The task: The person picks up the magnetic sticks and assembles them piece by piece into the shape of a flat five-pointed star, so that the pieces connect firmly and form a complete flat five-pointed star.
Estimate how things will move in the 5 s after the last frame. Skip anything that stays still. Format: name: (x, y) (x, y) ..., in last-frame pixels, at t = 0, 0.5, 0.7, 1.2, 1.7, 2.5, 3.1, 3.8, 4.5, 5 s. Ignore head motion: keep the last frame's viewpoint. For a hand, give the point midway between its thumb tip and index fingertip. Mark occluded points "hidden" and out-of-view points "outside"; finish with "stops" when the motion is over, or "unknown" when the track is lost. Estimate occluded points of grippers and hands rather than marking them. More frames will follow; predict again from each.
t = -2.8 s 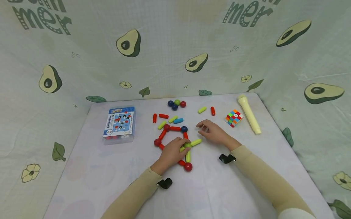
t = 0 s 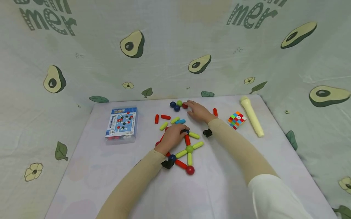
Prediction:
magnetic stick and ball frame: (174, 146) (174, 146) (174, 147) (174, 147) (175, 146) (175, 147) (175, 147) (175, 147) (182, 145) (182, 140)
lime green magnetic stick: (198, 145) (198, 145) (198, 145) (198, 145) (198, 145) (198, 145) (199, 144) (198, 144) (201, 151) (193, 151)
lime green magnetic stick: (194, 135) (194, 135) (194, 135) (194, 135) (194, 135) (195, 134) (195, 135) (195, 136) (203, 143) (200, 145)
red magnetic ball: (185, 105) (185, 106) (186, 106) (190, 112) (201, 129) (204, 136) (203, 137) (204, 139) (210, 150) (203, 153)
left hand: (189, 132) (189, 132) (189, 132) (188, 132) (191, 133) (196, 136) (201, 146) (199, 146) (194, 153) (187, 149)
right hand: (187, 108) (185, 109) (186, 108) (191, 112) (202, 130) (204, 138) (204, 138) (204, 140) (211, 152) (205, 157)

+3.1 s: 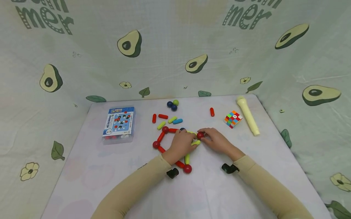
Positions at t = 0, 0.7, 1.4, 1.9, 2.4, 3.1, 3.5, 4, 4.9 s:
magnetic stick and ball frame: (172, 146) (172, 146) (180, 144) (179, 139) (176, 141) stops
lime green magnetic stick: (196, 143) (195, 143) (198, 150) (190, 150) (186, 155) (182, 158) stops
lime green magnetic stick: (192, 134) (192, 135) (200, 141) (197, 143) (192, 148) (189, 151) stops
red magnetic ball: (200, 136) (201, 137) (207, 148) (200, 152) (193, 158) (189, 161) stops
light blue magnetic stick: (178, 121) (178, 121) (178, 121) (178, 121) (178, 121) (178, 120) (179, 119) (198, 130) (195, 137)
left hand: (198, 144) (196, 145) (191, 151) (184, 148) (189, 142) stops
right hand: (201, 137) (201, 139) (208, 150) (202, 155) (201, 145) (183, 119) (182, 119) (201, 132) (197, 138)

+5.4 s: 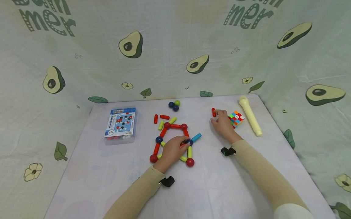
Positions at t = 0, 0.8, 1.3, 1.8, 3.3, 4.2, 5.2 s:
red magnetic stick: (214, 112) (205, 122) (194, 126) stops
dark blue magnetic ball: (175, 108) (175, 108) (175, 108) (175, 108) (175, 108) (186, 115) (204, 133)
right hand: (214, 116) (206, 123) (195, 129) (193, 129) (179, 108) (186, 117) (205, 135)

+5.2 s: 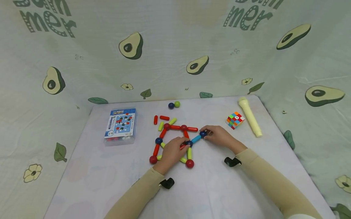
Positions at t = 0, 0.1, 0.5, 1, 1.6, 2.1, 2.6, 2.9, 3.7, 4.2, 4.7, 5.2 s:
magnetic stick and ball frame: (174, 143) (174, 143) (174, 144) (174, 143) (174, 143) (174, 143) (179, 144) (182, 143) (184, 139) (182, 141) stops
lime green magnetic stick: (183, 160) (183, 160) (183, 160) (183, 160) (183, 160) (183, 160) (185, 162) (186, 163) (173, 152) (167, 147) (164, 150) (164, 150)
red magnetic ball: (190, 164) (190, 164) (190, 164) (190, 164) (190, 164) (190, 164) (191, 167) (190, 168) (171, 163) (166, 161) (161, 159) (161, 159)
light blue magnetic stick: (196, 139) (196, 139) (196, 139) (196, 139) (196, 139) (196, 139) (201, 142) (204, 145) (197, 153) (193, 157) stops
red magnetic stick: (192, 129) (192, 129) (192, 129) (193, 131) (193, 132) (193, 133) (200, 134) (204, 136) (204, 147) (199, 150) stops
dark blue magnetic ball: (203, 134) (203, 134) (203, 134) (202, 135) (201, 134) (201, 135) (208, 137) (213, 141) (207, 156) (201, 160) (199, 162) (199, 162)
lime green magnetic stick: (173, 121) (173, 121) (173, 121) (173, 121) (173, 121) (173, 121) (181, 122) (187, 122) (201, 126) (200, 129) stops
left hand: (191, 145) (190, 145) (189, 144) (192, 132) (193, 133) (192, 135) (195, 146) (196, 149) (192, 150) (196, 141) stops
right hand: (204, 136) (204, 136) (204, 135) (204, 136) (202, 135) (202, 136) (209, 139) (213, 143) (208, 159) (204, 161) (204, 132) (203, 129)

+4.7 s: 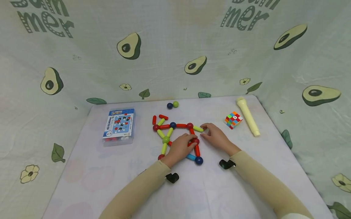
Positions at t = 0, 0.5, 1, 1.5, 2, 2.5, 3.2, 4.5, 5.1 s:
red magnetic stick: (163, 117) (163, 117) (163, 117) (163, 117) (165, 116) (167, 116) (172, 119) (207, 127) (204, 140)
right hand: (202, 132) (202, 129) (188, 120) (164, 118) (167, 117) (167, 118) (177, 116) (209, 128) (204, 143)

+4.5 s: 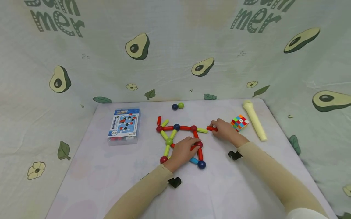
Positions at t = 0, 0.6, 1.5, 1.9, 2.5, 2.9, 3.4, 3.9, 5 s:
red magnetic stick: (212, 129) (209, 142) (205, 144) (205, 143) (204, 142) stops
lime green magnetic ball: (181, 105) (181, 105) (181, 105) (181, 105) (181, 105) (181, 105) (181, 105) (184, 108) (209, 137)
right hand: (213, 131) (209, 146) (206, 133) (208, 142) (208, 138) (201, 120) (187, 109) (183, 109) (210, 138)

